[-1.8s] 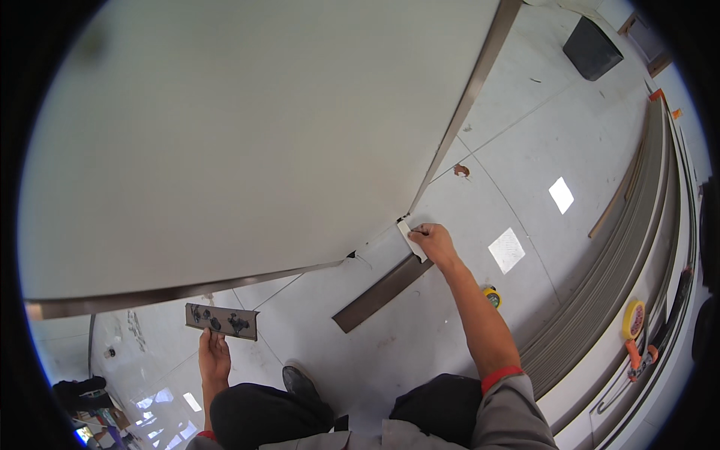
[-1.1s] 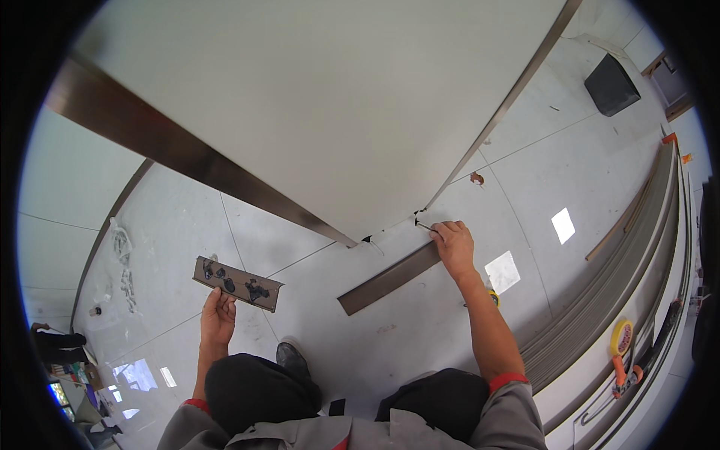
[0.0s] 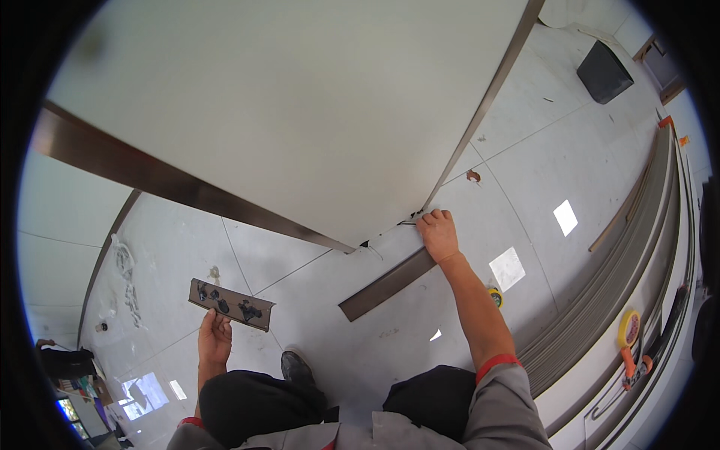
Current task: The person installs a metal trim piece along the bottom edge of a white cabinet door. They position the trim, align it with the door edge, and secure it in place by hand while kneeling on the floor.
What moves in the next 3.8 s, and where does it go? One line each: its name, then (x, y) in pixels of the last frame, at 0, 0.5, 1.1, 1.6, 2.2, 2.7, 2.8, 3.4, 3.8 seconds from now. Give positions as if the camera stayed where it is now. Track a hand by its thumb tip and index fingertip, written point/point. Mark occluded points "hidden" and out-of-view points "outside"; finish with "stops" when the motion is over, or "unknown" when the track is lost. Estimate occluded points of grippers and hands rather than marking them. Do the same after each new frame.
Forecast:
short metal trim piece with adhesive blobs: (231, 305) (230, 304) (249, 290) (240, 294) (158, 355) outside hidden hidden hidden
small white strip: (409, 223) (418, 221) (432, 241) (430, 255) (571, 364) hidden hidden hidden hidden
left hand: (210, 310)/(215, 310) (210, 309)/(215, 310) (228, 295)/(231, 297) (220, 299)/(225, 298) (134, 354)/(144, 352) unknown
right hand: (423, 229)/(421, 227) (428, 228)/(428, 228) (440, 249)/(443, 249) (434, 253)/(434, 254) (575, 380)/(573, 367) unknown

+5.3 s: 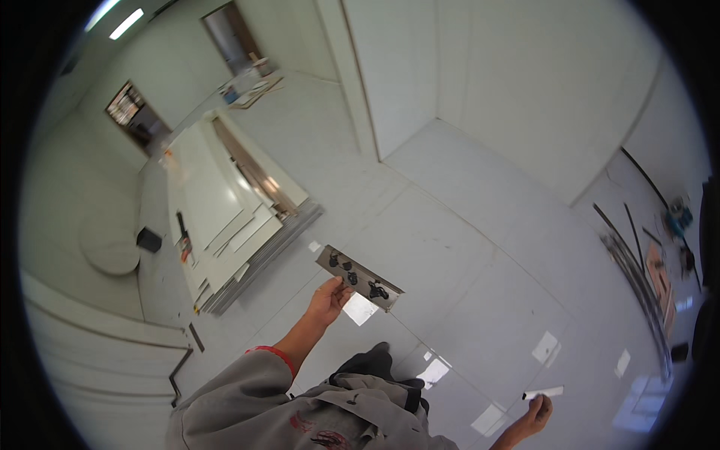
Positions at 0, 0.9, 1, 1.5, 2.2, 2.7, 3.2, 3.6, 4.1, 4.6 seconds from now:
short metal trim piece with adhesive blobs: (360, 278) (253, 291) (243, 303) (212, 325) (207, 309) (215, 313) (215, 328) (184, 337) (149, 338) (143, 338)
small white strip: (543, 394) (435, 177) (393, 165) (256, 184) (229, 202) (235, 222) stops
left hand: (338, 278)/(341, 280) (245, 305)/(249, 307) (237, 317)/(241, 317) (209, 334)/(212, 334) (202, 315)/(204, 312) (208, 319)/(210, 316) (210, 334)/(211, 332) (183, 347)/(185, 345) (149, 347)/(150, 345) (143, 347)/(145, 345)
right hand: (540, 399)/(543, 396) (449, 187)/(451, 186) (409, 173)/(411, 172) (272, 188)/(276, 189) (245, 206)/(247, 207) (249, 226)/(251, 226) (256, 225)/(257, 224) (243, 235)/(243, 235) (192, 287)/(195, 288) (137, 307)/(138, 306)

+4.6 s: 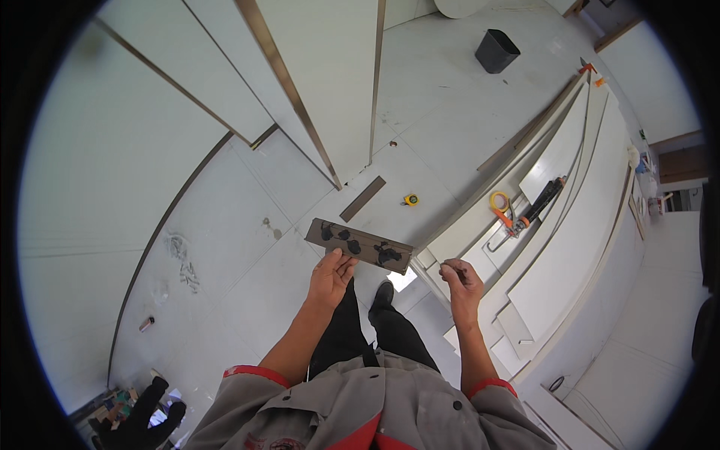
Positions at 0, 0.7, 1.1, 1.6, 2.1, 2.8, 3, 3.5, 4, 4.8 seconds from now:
short metal trim piece with adhesive blobs: (359, 246) (360, 206) (381, 207) (364, 213) (360, 202) (368, 198) (364, 198) (360, 193) stops
left hand: (336, 251)/(343, 251) (334, 209)/(344, 208) (356, 213)/(363, 211) (342, 220)/(350, 219) (342, 209)/(347, 208) (355, 210)/(358, 210) (353, 207)/(355, 207) (353, 200)/(355, 202) (357, 199)/(359, 200) (359, 197)/(361, 199)
right hand: (446, 269)/(446, 265) (431, 231)/(429, 228) (448, 223)/(448, 220) (437, 219)/(437, 217) (422, 199)/(423, 196) (399, 194)/(400, 189) (392, 193)/(392, 190) (386, 188)/(385, 185) stops

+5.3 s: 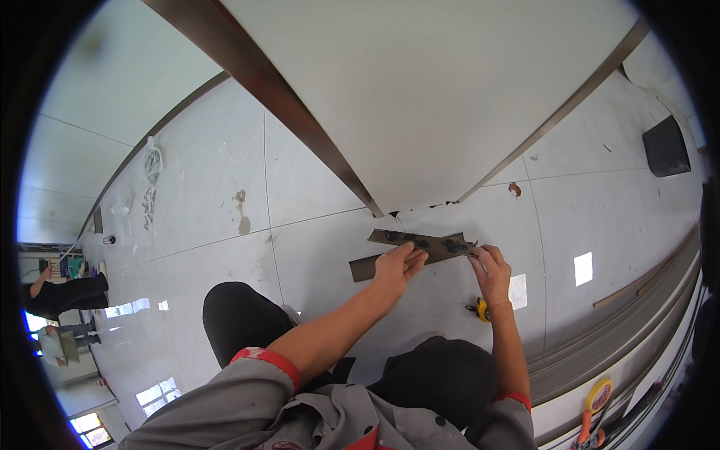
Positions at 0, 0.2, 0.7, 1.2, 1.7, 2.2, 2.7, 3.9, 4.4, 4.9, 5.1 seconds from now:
short metal trim piece with adhesive blobs: (419, 242) (423, 236) (424, 226) (426, 227) (425, 226) (425, 217) (431, 213) stops
left hand: (410, 244)/(412, 247) (413, 236)/(415, 240) (415, 228)/(417, 233) (413, 230)/(416, 235) (409, 232)/(413, 235) (407, 225)/(409, 229) (402, 220)/(405, 223) (402, 214)/(404, 218) stops
right hand: (472, 258)/(476, 251) (473, 248)/(476, 241) (472, 235)/(474, 227) (469, 238)/(472, 228) (467, 234)/(471, 226) (462, 222)/(470, 213) (461, 216)/(473, 205) (460, 208)/(471, 199) (460, 206)/(468, 198) stops

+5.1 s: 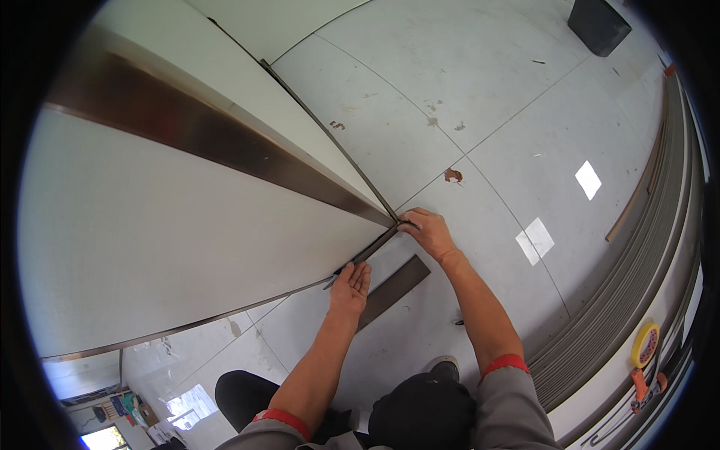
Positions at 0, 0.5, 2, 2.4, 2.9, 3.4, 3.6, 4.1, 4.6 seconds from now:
short metal trim piece with adhesive blobs: (364, 253) (365, 252) (325, 282) stops
metal fastener in clear plastic packet: hidden hidden hidden hidden hidden hidden hidden (162, 335) (184, 328)
left hand: (350, 263)/(354, 264) (349, 264)/(354, 264) (243, 401)/(247, 401) (280, 417)/(287, 416) (237, 378)/(242, 376) (191, 353)/(185, 355) (182, 345)/(172, 347) (178, 337)/(172, 335) (169, 329)/(158, 328)
right hand: (401, 228)/(402, 219) (401, 228)/(404, 221) (469, 294)/(470, 284) (430, 304)/(433, 296) (295, 340)/(302, 331) (242, 338)/(235, 325) (246, 340)/(239, 326) (252, 339)/(245, 326) (255, 338)/(248, 324)

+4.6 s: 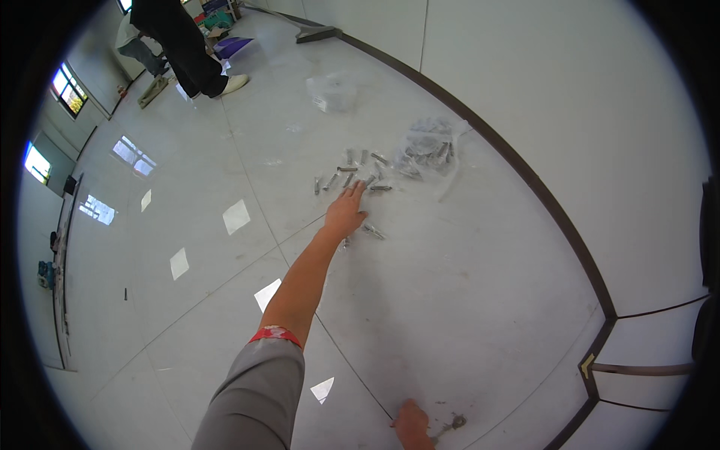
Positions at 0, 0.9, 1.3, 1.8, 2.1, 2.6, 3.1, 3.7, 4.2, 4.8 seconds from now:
metal fastener in clear plastic packet: (380, 188) (380, 188) (359, 239) (353, 266) (338, 311) outside hidden outside hidden hidden
metal fastener in clear plastic packet: (349, 180) (349, 180) (354, 215) (339, 237) stops
metal fastener in clear plastic packet: (370, 180) (367, 184) (366, 225) (383, 252) stops
left hand: (365, 215)/(363, 184) (361, 210)/(362, 191) (358, 246)/(358, 239) (360, 273)/(360, 253) (337, 285)/(340, 274) (323, 387)/(342, 380) outside outside outside/(364, 426) unknown
right hand: (390, 423)/(407, 411) (390, 424)/(409, 411) (393, 421)/(406, 408) (390, 421)/(407, 409) (393, 419)/(410, 406) (386, 425)/(404, 413) outside outside outside outside

